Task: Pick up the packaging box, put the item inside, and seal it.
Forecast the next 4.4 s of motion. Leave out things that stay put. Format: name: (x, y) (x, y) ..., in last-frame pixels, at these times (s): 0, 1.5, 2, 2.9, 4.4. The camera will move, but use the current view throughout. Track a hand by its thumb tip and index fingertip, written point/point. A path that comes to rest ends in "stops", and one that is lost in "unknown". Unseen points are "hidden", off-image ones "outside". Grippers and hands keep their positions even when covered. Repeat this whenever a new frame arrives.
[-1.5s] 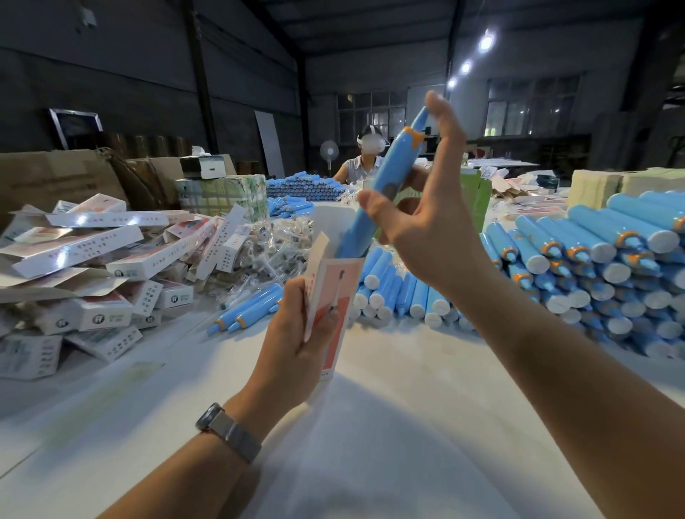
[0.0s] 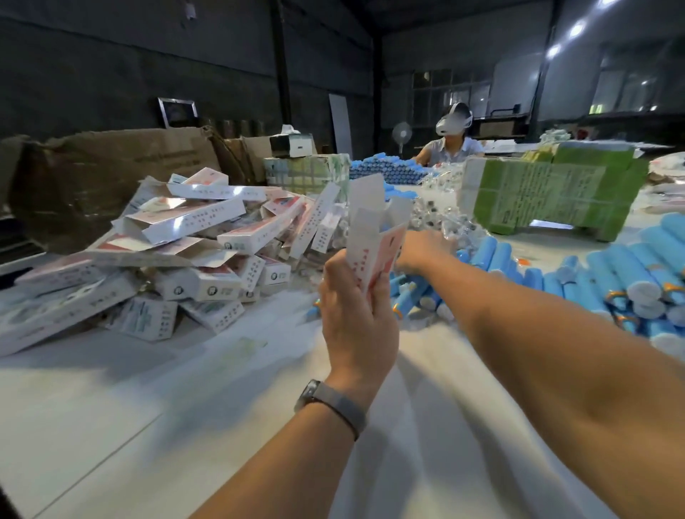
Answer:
white and pink toothbrush box: (375, 251) (509, 284) (592, 338) (597, 367) (615, 380)
left hand: (380, 274)/(358, 263) (518, 319)/(520, 296) (581, 260)/(579, 214) (567, 277)/(576, 260) (589, 296)/(632, 237)
right hand: (398, 261)/(403, 258) (547, 240)/(542, 259) (606, 260)/(650, 199) (609, 284)/(614, 260) (621, 260)/(607, 254)

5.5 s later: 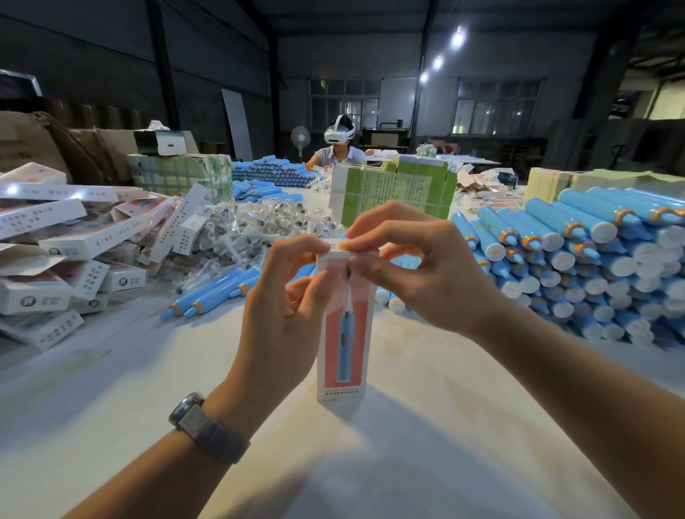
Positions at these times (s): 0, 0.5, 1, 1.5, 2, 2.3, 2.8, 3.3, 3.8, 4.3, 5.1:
white and pink toothbrush box: (345, 326) (364, 325) (620, 372) outside outside hidden hidden hidden hidden hidden hidden
white and pink toothbrush box: (109, 230) (109, 230) (109, 230) (109, 230) (109, 230) (109, 230) (109, 230) (109, 230) (122, 243) (193, 227) (325, 288)
left hand: (333, 264)/(331, 250) (329, 280)/(333, 240) unknown
right hand: (351, 258)/(342, 246) (327, 292)/(335, 225) unknown

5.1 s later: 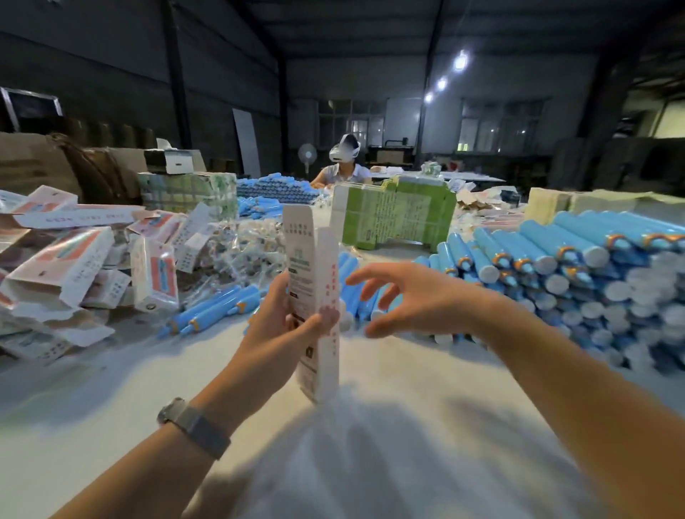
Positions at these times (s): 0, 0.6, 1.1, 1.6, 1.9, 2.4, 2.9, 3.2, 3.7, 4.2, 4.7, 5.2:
white and pink toothbrush box: (314, 310) (293, 325) (282, 324) (283, 327) (281, 333) (264, 310) (180, 255) (202, 263) (237, 280) (278, 292) (313, 344) (319, 337)
blue electric toothbrush handle: hidden (414, 271) (362, 224) (361, 203) (359, 212) hidden hidden hidden hidden hidden hidden hidden
brush head in clear wrapper: hidden hidden hidden hidden hidden hidden hidden hidden (272, 254) (285, 277) hidden hidden
left hand: (341, 312)/(329, 280) (315, 308)/(320, 300) (302, 320)/(315, 298) (308, 328)/(314, 313) (307, 326)/(317, 312) (278, 297)/(289, 283) (194, 269)/(180, 249) (209, 282)/(197, 252) (230, 292)/(223, 264) (285, 307)/(281, 276) (304, 290)/(257, 266) (311, 284)/(303, 262)
right hand: (363, 329)/(343, 284) (423, 272)/(422, 265) (355, 239)/(356, 215) (334, 233)/(386, 148) (329, 250)/(393, 134) (323, 260)/(314, 248) (243, 274)/(245, 264) (236, 261)/(232, 254) (293, 243)/(266, 219) (292, 280)/(263, 238) (302, 278)/(295, 253) (319, 291)/(322, 256)

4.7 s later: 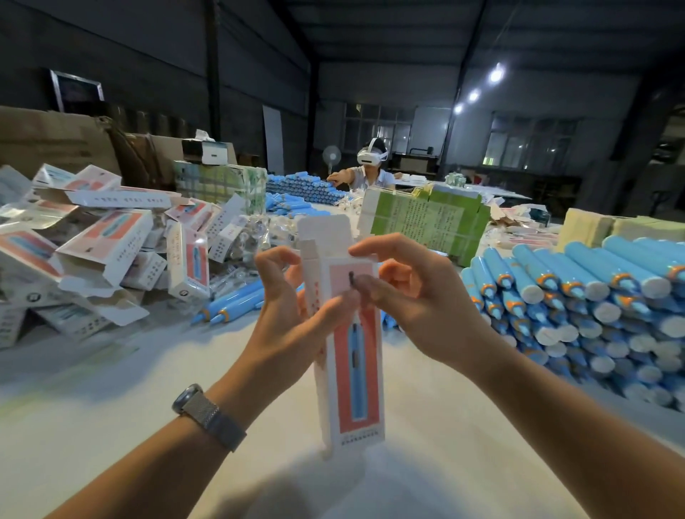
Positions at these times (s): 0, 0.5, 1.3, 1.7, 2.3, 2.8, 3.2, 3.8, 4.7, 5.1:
white and pink toothbrush box: (348, 348) (362, 343) (370, 350) (372, 355) (371, 361) (375, 356) (373, 356) (370, 357) (367, 350) (370, 342)
left hand: (353, 293)/(307, 263) (362, 288)/(359, 264) (364, 293)/(361, 256) (375, 303)/(378, 275) (360, 288)/(370, 281) (365, 295)/(369, 254) (362, 294)/(369, 263) (357, 291)/(364, 271) (348, 293)/(363, 277) (355, 297)/(343, 262)
right hand: (352, 280)/(348, 254) (367, 295)/(378, 260) (379, 295)/(379, 260) (386, 286)/(385, 283) (386, 282)/(375, 274) (388, 271)/(382, 269) (384, 272)/(379, 268) (383, 293)/(388, 271) (381, 278)/(379, 268) (349, 324)/(372, 243)

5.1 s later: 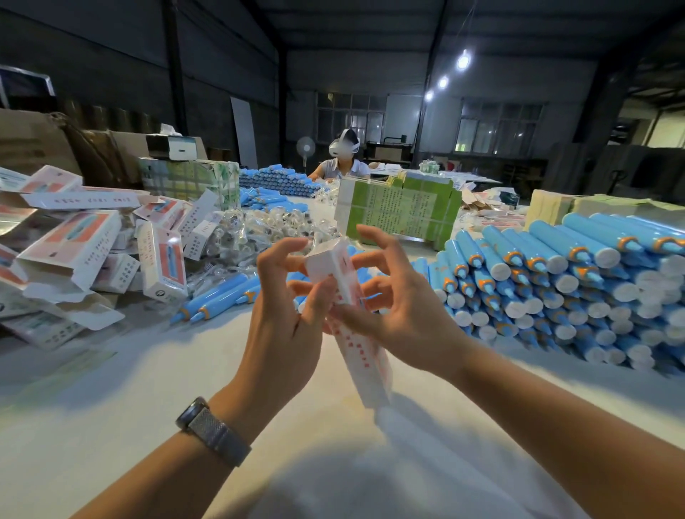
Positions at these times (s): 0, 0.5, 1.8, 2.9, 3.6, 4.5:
white and pink toothbrush box: (350, 324) hidden outside hidden hidden hidden
white and pink toothbrush box: (163, 262) hidden hidden (206, 205) (368, 292) (326, 269)

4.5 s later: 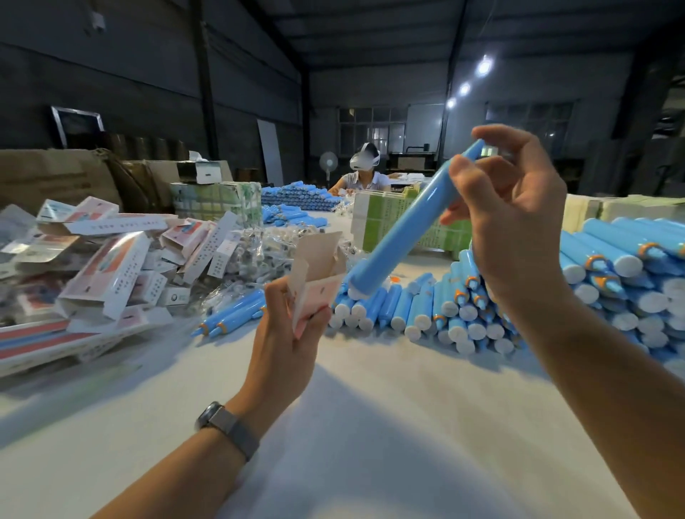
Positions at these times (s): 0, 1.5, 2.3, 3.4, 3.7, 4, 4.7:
white and pink toothbrush box: (315, 289) (311, 303) (231, 273) (304, 294) (313, 302) (315, 303) (330, 334)
left hand: (325, 307)/(302, 294) (324, 309)/(303, 294) (250, 286)/(221, 281) (325, 307)/(292, 295) (336, 314)/(306, 301) (343, 314)/(309, 295) (317, 291)/(324, 264)
right hand: (461, 157)/(473, 134) (336, 291)/(334, 279) (286, 284)/(283, 282) (350, 252)/(382, 233) (333, 273)/(345, 274) (343, 275)/(342, 244) (342, 286)/(350, 256)

